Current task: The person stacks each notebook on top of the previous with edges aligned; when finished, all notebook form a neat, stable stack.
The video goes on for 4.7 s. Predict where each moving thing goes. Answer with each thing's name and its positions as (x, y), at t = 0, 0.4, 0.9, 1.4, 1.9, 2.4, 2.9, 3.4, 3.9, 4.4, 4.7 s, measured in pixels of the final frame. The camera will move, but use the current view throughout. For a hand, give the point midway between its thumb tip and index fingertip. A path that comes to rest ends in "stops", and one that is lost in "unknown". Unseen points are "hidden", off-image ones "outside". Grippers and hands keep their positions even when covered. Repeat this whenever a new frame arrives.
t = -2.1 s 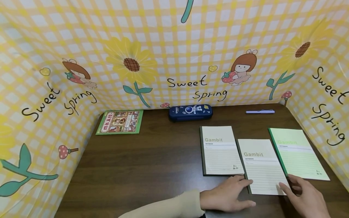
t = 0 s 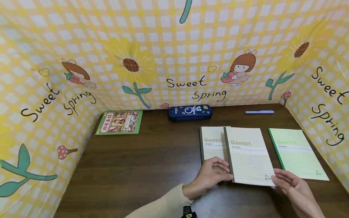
beige Gambit notebook with gray spine: (249, 155) (233, 149) (224, 149) (220, 150) stops
left hand: (224, 170) (210, 165) (201, 164) (198, 165) (200, 164) (200, 166) (200, 164) (199, 165) (201, 158) (214, 157) (227, 160)
right hand: (263, 170) (246, 164) (235, 162) (231, 162) (227, 165) (227, 166) (227, 165) (227, 166) (229, 164) (242, 163) (251, 165)

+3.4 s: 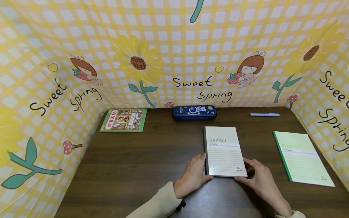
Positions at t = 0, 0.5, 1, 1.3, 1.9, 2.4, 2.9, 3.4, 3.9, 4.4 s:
light green Gambit notebook: (302, 157) (302, 157) (302, 157) (302, 157) (302, 157) (302, 157) (301, 156) (294, 157) (284, 160) (281, 163)
left hand: (203, 165) (205, 158) (218, 158) (231, 162) (262, 184) (286, 188) (292, 189) (283, 191) (272, 195) (269, 201)
right hand: (231, 167) (233, 166) (247, 165) (256, 167) (285, 173) (312, 181) (309, 183) (298, 184) (286, 186) (281, 190)

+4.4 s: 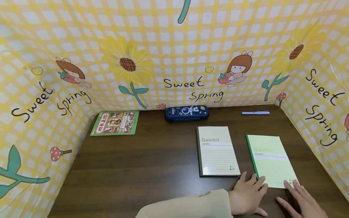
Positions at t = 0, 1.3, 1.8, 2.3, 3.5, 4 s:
light green Gambit notebook: (272, 160) hidden (277, 169) (275, 163) (226, 150) (220, 150)

